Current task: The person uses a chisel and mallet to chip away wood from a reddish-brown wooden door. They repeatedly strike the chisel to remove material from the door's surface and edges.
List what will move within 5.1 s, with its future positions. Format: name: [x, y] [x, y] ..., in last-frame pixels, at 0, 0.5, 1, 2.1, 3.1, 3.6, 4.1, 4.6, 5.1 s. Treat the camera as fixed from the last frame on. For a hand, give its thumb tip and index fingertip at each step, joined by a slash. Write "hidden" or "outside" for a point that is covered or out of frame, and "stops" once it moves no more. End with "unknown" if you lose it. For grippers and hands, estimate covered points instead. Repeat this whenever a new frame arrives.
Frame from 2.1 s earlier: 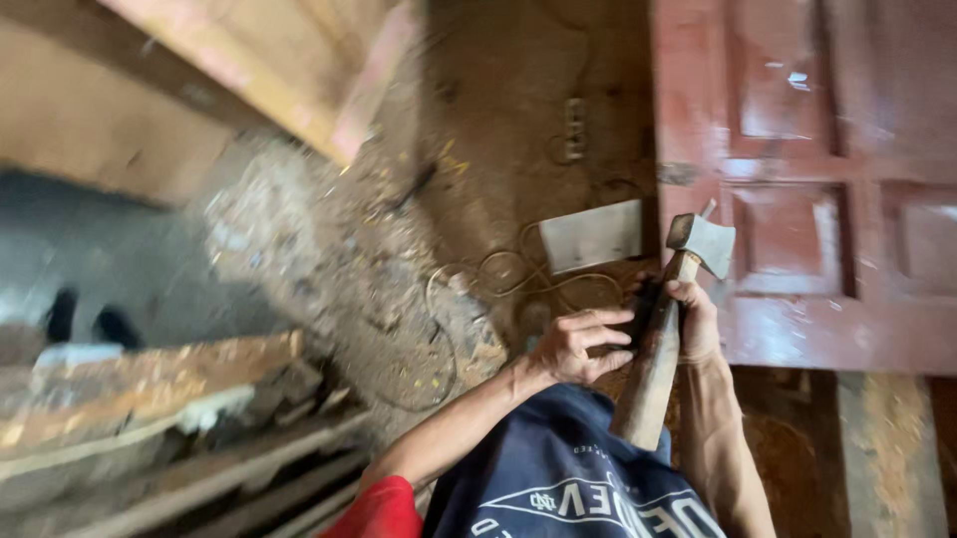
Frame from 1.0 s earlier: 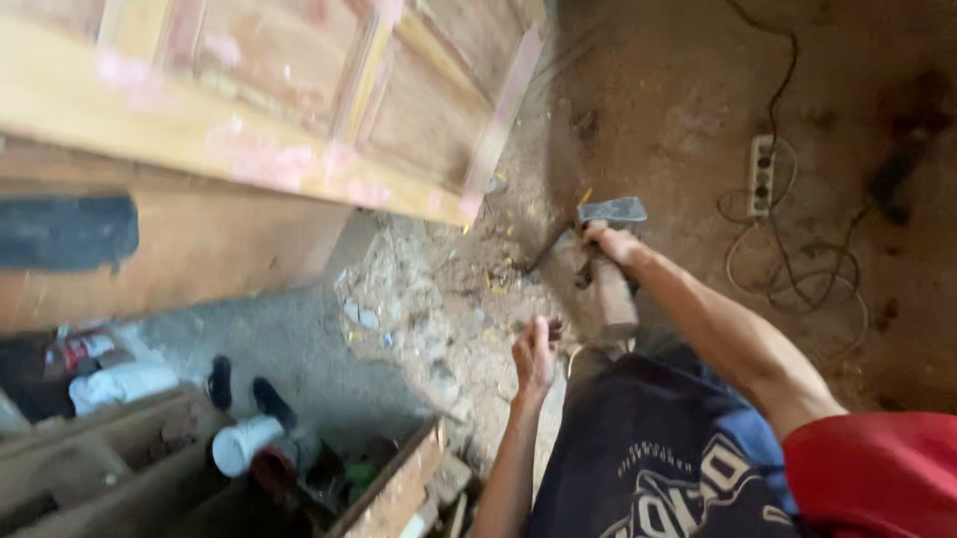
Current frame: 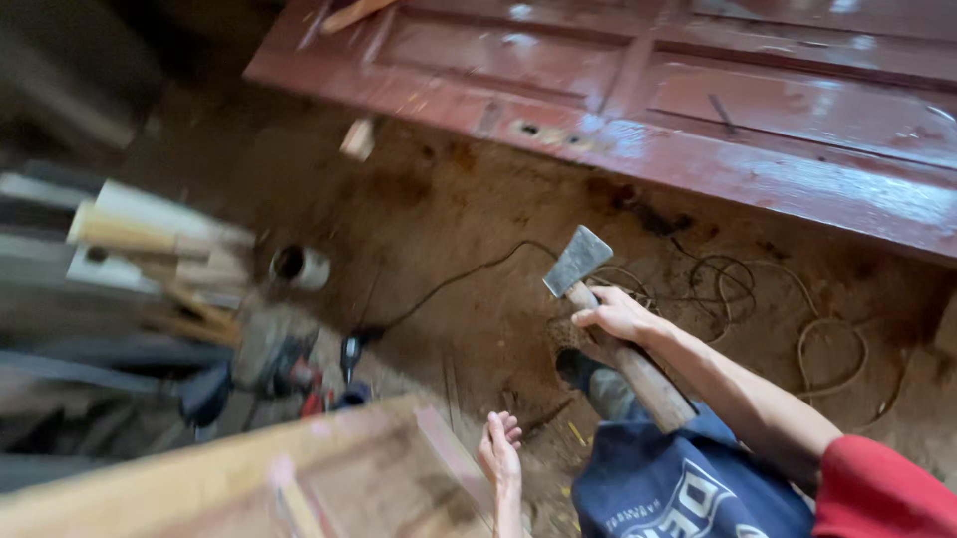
hatchet with a thick wooden handle: [615, 329] [584, 192] [528, 31] [521, 66] [713, 138] [766, 163] stops
chisel with a pale-capped handle: [544, 417] [544, 417] [544, 417] [544, 417] [544, 417] [544, 417] [544, 417] [700, 397] [769, 235]
orange wooden block: [356, 13] [356, 13] [356, 13] outside outside stops
left hand: [491, 417]/[506, 413] [472, 210]/[475, 214] [416, 3]/[417, 6] outside [772, 189]/[765, 189] [768, 367]/[761, 362] [755, 372]/[746, 368] [735, 348]/[744, 344] [854, 219]/[865, 207]
right hand: [578, 321]/[580, 313] [544, 157]/[555, 161] outside [513, 4]/[526, 26] [770, 213]/[775, 214] [705, 412]/[702, 415] [729, 421]/[739, 429] [748, 390]/[753, 402] [850, 258]/[834, 255]

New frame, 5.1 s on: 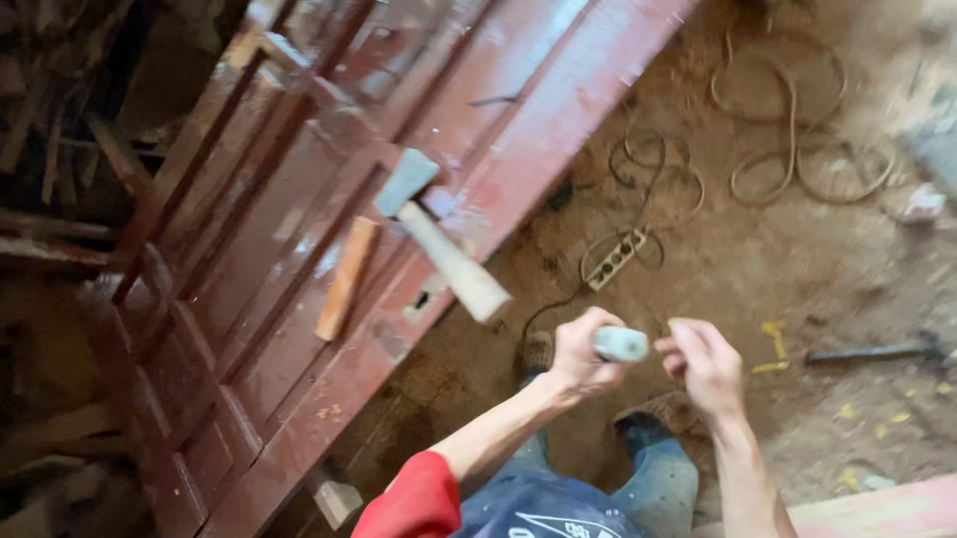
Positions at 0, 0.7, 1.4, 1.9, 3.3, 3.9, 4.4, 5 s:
hatchet with a thick wooden handle: [434, 236] [463, 311] [913, 464] outside hidden outside outside outside
chisel with a pale-capped handle: [610, 344] [282, 383] [483, 344] [533, 31] outside outside outside outside
left hand: [636, 351]/[623, 336] [297, 377]/[303, 352] [521, 316]/[481, 291] [587, 16]/[579, 18] outside outside outside outside
right hand: [681, 330]/[666, 325] [454, 320]/[470, 292] [889, 389]/[842, 353] outside unknown

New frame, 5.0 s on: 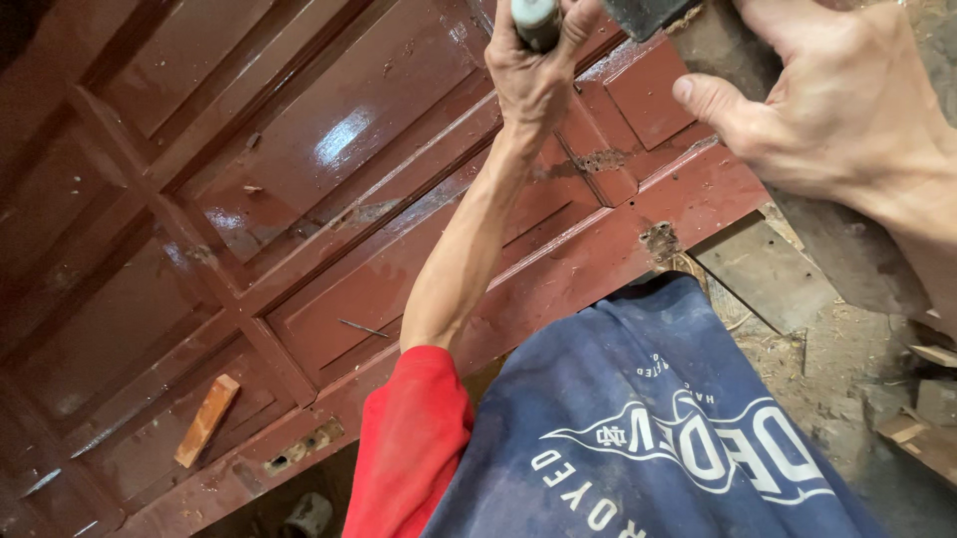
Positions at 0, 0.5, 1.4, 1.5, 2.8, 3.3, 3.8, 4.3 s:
hatchet with a thick wooden handle: [785, 120] [775, 125] [759, 144] [758, 150] [764, 135] [696, 178] [575, 222] [453, 265]
chisel with a pale-capped handle: [538, 24] [546, 27] [520, 13] [528, 16] [591, 15] [318, 231] [292, 449] [113, 474]
left hand: [586, 13]/[565, 10] [595, 18]/[574, 11] outside/[545, 1] [591, 1]/outside [645, 16]/[611, 26] [346, 194]/[338, 207] [292, 411]/[296, 424] [104, 445]/[99, 448]
right hand: [702, 91]/[725, 19] [691, 94]/[717, 24] [676, 108]/[720, 6] [680, 114]/[723, 13] [659, 80]/[687, 3] [633, 183]/[651, 150] [528, 233]/[520, 212] [416, 281]/[395, 234]

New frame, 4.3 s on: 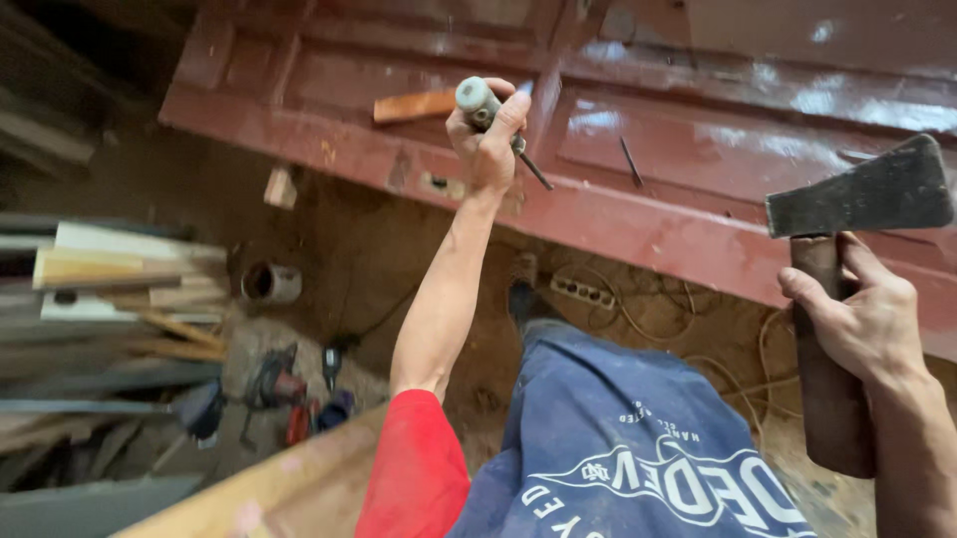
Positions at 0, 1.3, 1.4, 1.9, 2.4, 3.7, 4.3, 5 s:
hatchet with a thick wooden handle: [830, 299] [526, 7] [533, 18] [546, 24] [523, 12] [550, 72] [526, 54] [531, 48]
chisel with a pale-capped handle: [490, 117] [535, 10] [524, 10] [536, 15] [535, 32] [562, 40] [563, 56] [526, 14]
left hand: [521, 97]/[513, 95] [561, 10]/outside [549, 8]/outside [561, 17]/[548, 18] [563, 27]/[553, 22] [577, 59]/[579, 49] [573, 77]/[573, 64] [542, 28]/[543, 24]
right hand: [789, 274]/[815, 234] outside [504, 2]/outside [525, 13]/outside outside [534, 52]/[563, 17] [516, 46]/outside [514, 46]/outside

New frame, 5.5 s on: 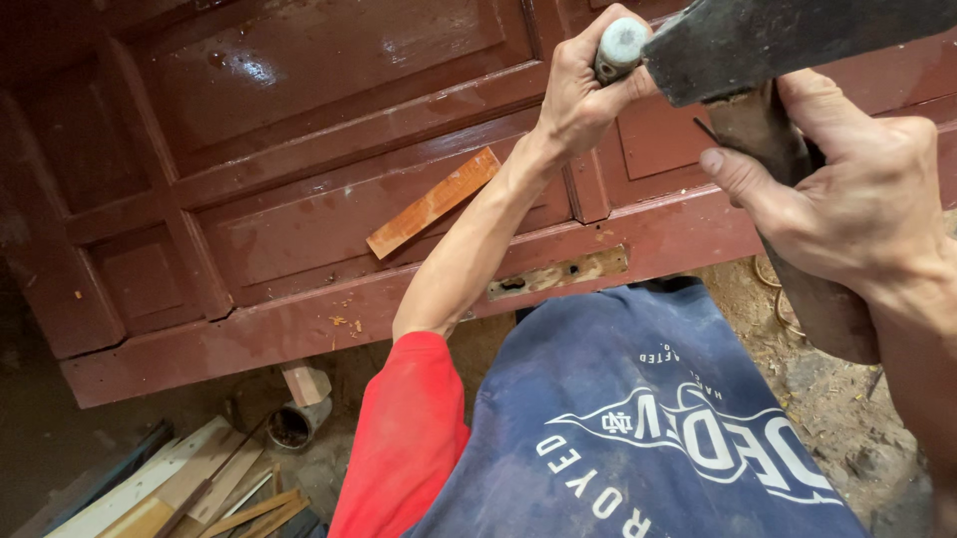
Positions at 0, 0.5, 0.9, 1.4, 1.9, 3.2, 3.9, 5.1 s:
hatchet with a thick wooden handle: [785, 164] [800, 153] [798, 136] [800, 145] [769, 126] [792, 141] [826, 166] [811, 180]
chisel with a pale-capped handle: [618, 54] [616, 53] [577, 34] [576, 27] [589, 41] [602, 70] [541, 179] [640, 113]
left hand: [661, 74]/[649, 54] [665, 69]/[650, 51] [634, 36]/[613, 31] [620, 26]/[600, 19] [634, 48]/[608, 9] [661, 87]/[658, 42] [601, 132]/[579, 144] [631, 220]/[596, 201]
right hand: [708, 153]/[748, 78] [710, 138]/[750, 43] [729, 116]/[764, 35] [720, 128]/[761, 46] [687, 117]/[716, 40] [701, 150]/[745, 58] [775, 141]/[768, 126] [762, 200]/[744, 171]

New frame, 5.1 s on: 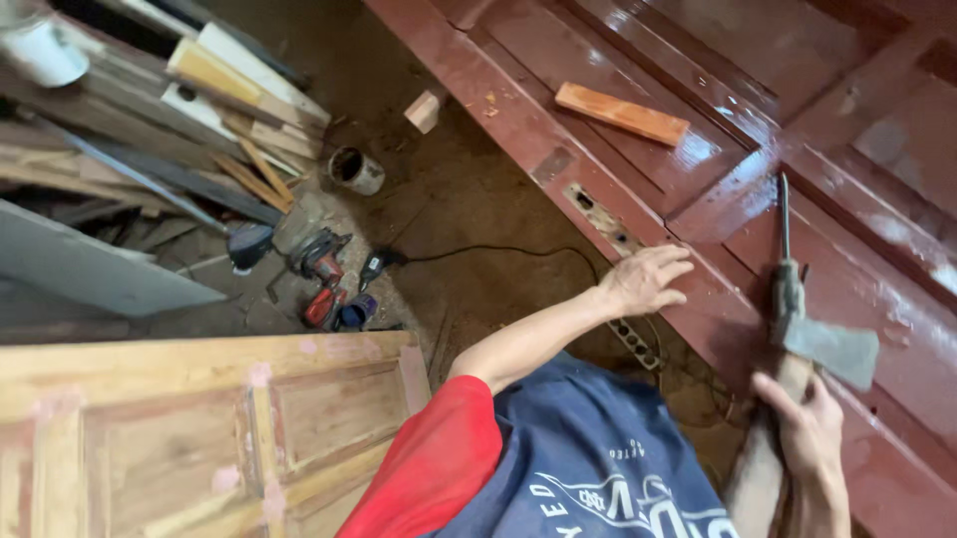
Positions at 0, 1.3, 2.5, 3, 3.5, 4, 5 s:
hatchet with a thick wooden handle: [788, 411] [582, 174] [557, 58] [616, 46] [623, 47] [629, 48] [605, 75]
orange wooden block: [621, 115] [601, 54] outside outside outside [536, 9] [535, 13]
left hand: [681, 300]/[690, 263] [589, 100]/[598, 64] [524, 32]/[540, 10] [523, 31]/[539, 12] [524, 31]/[539, 8] [522, 39]/[540, 17] [523, 42]/[541, 24]
right hand: [755, 377]/[769, 363] [575, 151]/[599, 151] [549, 38]/[578, 41] [546, 45]/[565, 46] [538, 49]/[559, 50] [539, 41]/[560, 47] [554, 67]/[571, 66]

